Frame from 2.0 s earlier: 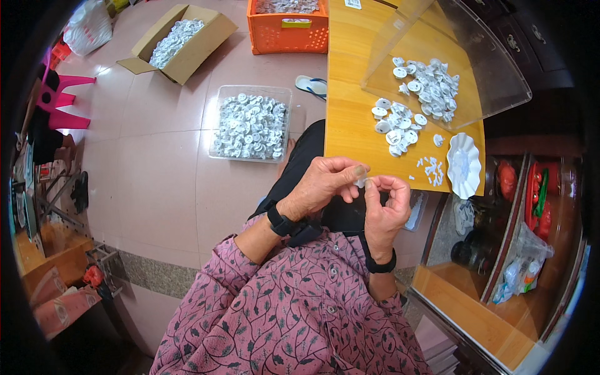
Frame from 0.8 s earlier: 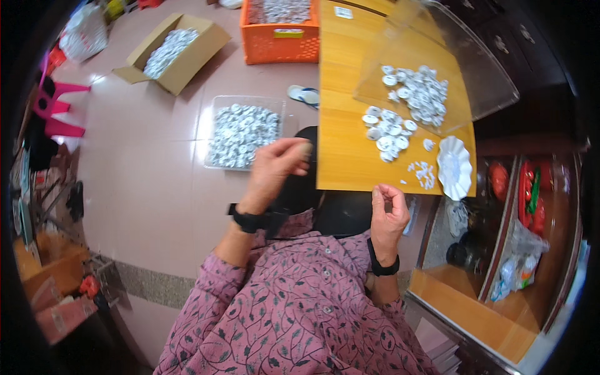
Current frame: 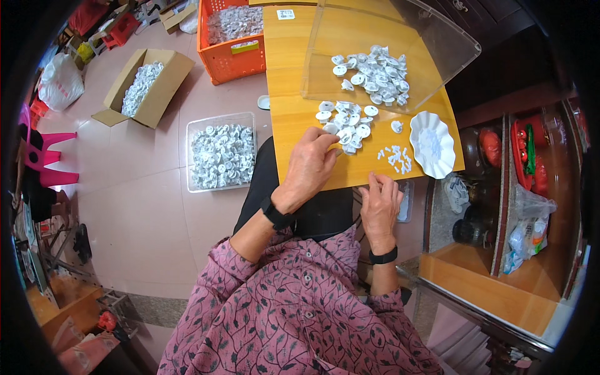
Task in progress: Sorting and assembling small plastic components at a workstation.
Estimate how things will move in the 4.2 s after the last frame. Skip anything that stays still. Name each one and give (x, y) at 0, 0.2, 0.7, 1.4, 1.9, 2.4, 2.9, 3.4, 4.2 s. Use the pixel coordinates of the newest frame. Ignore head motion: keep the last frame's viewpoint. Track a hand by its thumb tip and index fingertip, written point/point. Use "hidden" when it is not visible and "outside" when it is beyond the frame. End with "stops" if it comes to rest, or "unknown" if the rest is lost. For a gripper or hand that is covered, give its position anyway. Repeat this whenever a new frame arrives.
white round plastic part: (349, 149) (349, 149) (334, 154) (325, 176) (326, 177) (325, 178) (320, 175) stops
tiny white plastic pin: (367, 178) (367, 179) (367, 182) (335, 177) (330, 177) (325, 177) (321, 176) stops
left hand: (335, 150)/(336, 139) (343, 146)/(351, 135) (334, 156)/(337, 148) (312, 173)/(327, 165) (311, 176)/(324, 163) (314, 179)/(324, 166) stops
right hand: (365, 190)/(373, 174) (368, 188)/(372, 176) (366, 187)/(368, 181) (341, 180)/(341, 175) (333, 183)/(334, 177) (332, 182)/(334, 179) (329, 182)/(330, 176) (329, 182)/(333, 180) (327, 183)/(330, 182)

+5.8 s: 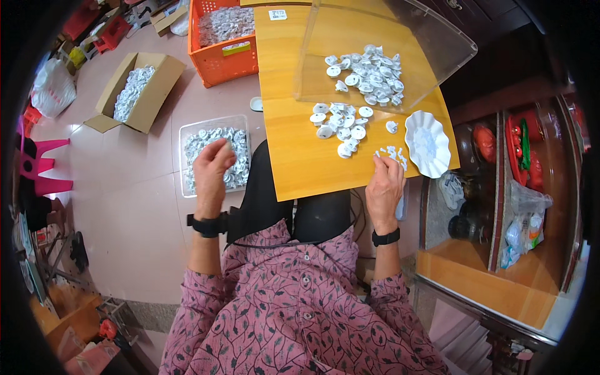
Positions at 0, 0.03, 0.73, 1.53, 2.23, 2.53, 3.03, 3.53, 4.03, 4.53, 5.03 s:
white round plastic part: (324, 132) (324, 132) (321, 147) (318, 166) (316, 175) (318, 177) (318, 177) (315, 179) stops
tiny white plastic pin: (378, 154) (378, 154) (359, 179) (366, 186) (325, 182) (325, 180) hidden hidden hidden hidden (319, 181)
left hand: (223, 148)/(222, 142) (235, 145)/(235, 139) (325, 140)/(326, 131) (319, 161)/(321, 156) (311, 177)/(318, 162) (312, 182)/(318, 165) (316, 187)/(320, 168) (317, 191)/(317, 170) (316, 191)/(317, 172) stops
right hand: (379, 172)/(379, 159) (379, 172)/(378, 158) (365, 183)/(367, 176) (368, 183)/(373, 180) (332, 184)/(333, 178) (329, 182)/(331, 179) (328, 182)/(329, 179) (325, 184)/(328, 182) stops

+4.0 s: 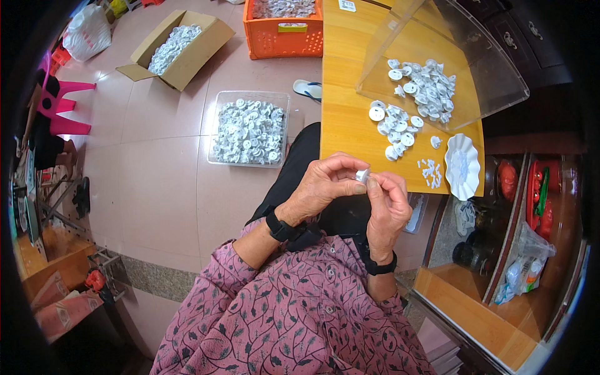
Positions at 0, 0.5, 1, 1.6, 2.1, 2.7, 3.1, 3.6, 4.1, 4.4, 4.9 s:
white round plastic part: (394, 137) (394, 137) (394, 137) (394, 137) (394, 137) (394, 137) (389, 144) (382, 154) (376, 164) (371, 172) (364, 170)
tiny white plastic pin: hidden hidden hidden hidden hidden (422, 181) (422, 181) (413, 187) (407, 185) (391, 184) (390, 175)
left hand: (362, 186)/(365, 168) (358, 187)/(363, 168) (359, 187)/(362, 169) (357, 187)/(361, 170) (273, 133)/(275, 125) (334, 141)/(332, 134) (387, 160)/(389, 146) (386, 159)/(383, 150) (372, 169)/(378, 156) (361, 169)/(372, 161) (353, 167)/(365, 159)
right hand: (371, 182)/(373, 180) (368, 181)/(371, 179) (369, 180)/(373, 181) (369, 181)/(371, 182) (405, 188)/(407, 181) (412, 192)/(416, 180) (409, 196)/(415, 181) (407, 194)/(407, 188) (398, 188)/(403, 184) (388, 186)/(399, 176) (385, 177)/(390, 174)

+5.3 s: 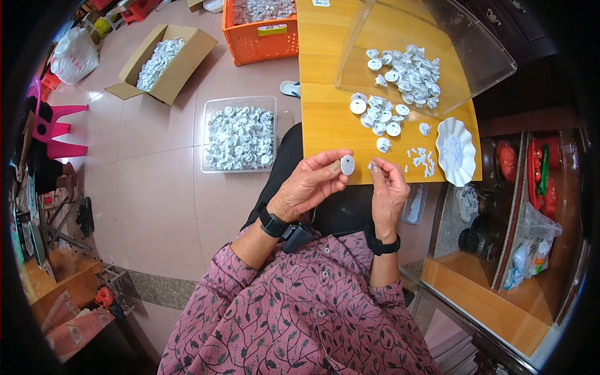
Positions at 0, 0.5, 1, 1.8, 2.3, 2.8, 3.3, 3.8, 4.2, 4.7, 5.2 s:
white round plastic part: (383, 144) (383, 144) (383, 144) (383, 144) (383, 144) (383, 144) (383, 144) (383, 144) (383, 144) (379, 151) (375, 158)
tiny white plastic pin: (371, 165) (368, 168) (354, 173) (350, 176) (345, 172) hidden hidden hidden hidden hidden hidden
tiny white plastic pin: (371, 168) (370, 165) (370, 165) (370, 165) (370, 165) (370, 165) (370, 165) hidden hidden hidden (384, 182)
left hand: (336, 164)/(349, 153) (335, 165)/(349, 153) (336, 168)/(348, 153) (344, 175)/(353, 161) (339, 170)/(349, 155) (342, 173)/(352, 157) (327, 165)/(336, 149) (228, 138)/(228, 134) (270, 120)/(271, 115) (380, 153)/(386, 144) (369, 158)/(374, 145)
right hand: (374, 167)/(376, 161) (374, 172)/(380, 161) (362, 178)/(370, 164) (361, 180)/(368, 165) (358, 178)/(365, 167) (354, 175)/(358, 177) (363, 181)/(363, 179) (371, 180)/(375, 165) (369, 187)/(371, 174) (374, 186)/(376, 182) (384, 185)/(384, 182)

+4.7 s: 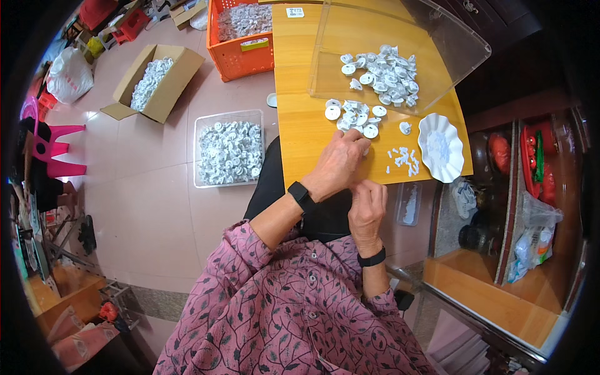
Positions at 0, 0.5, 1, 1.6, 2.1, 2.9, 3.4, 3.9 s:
white round plastic part: (355, 155) (352, 162) (343, 169) (330, 173) (327, 176) (328, 180) (325, 180) (323, 181)
tiny white plastic pin: hidden (365, 185) (353, 181) (334, 175) (331, 176) (329, 178) (328, 180) hidden
left hand: (360, 156)/(366, 147) (348, 162)/(352, 149) (337, 166)/(346, 160) (316, 166)/(330, 163) (316, 166)/(331, 164) (322, 167)/(334, 168) (319, 163)/(331, 169) unknown
right hand: (357, 189)/(358, 185) (366, 187)/(367, 185) (353, 173)/(353, 170) (342, 177)/(343, 173) (339, 177)/(341, 173) (339, 181)/(341, 178) stops

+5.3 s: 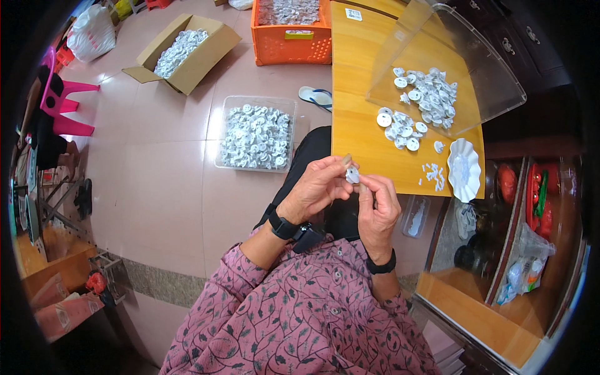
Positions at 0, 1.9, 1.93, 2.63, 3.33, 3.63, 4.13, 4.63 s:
white round plastic part: (384, 120) (384, 120) (385, 119) (384, 133) (381, 169) stops
tiny white plastic pin: (420, 182) (416, 186) (416, 186) (406, 181) (393, 175) (390, 176) (388, 178) hidden
left hand: (342, 157)/(354, 166) (373, 122)/(372, 115) (376, 122)/(377, 114) (381, 137)/(382, 125) (377, 169)/(378, 159) (377, 181)/(383, 160) (373, 181)/(377, 164) (374, 182)/(378, 165)
right hand: (365, 185)/(364, 178) (414, 198)/(416, 189) (414, 198)/(415, 190) (414, 193)/(416, 192) (393, 179)/(395, 177) (390, 180)/(391, 178) stops

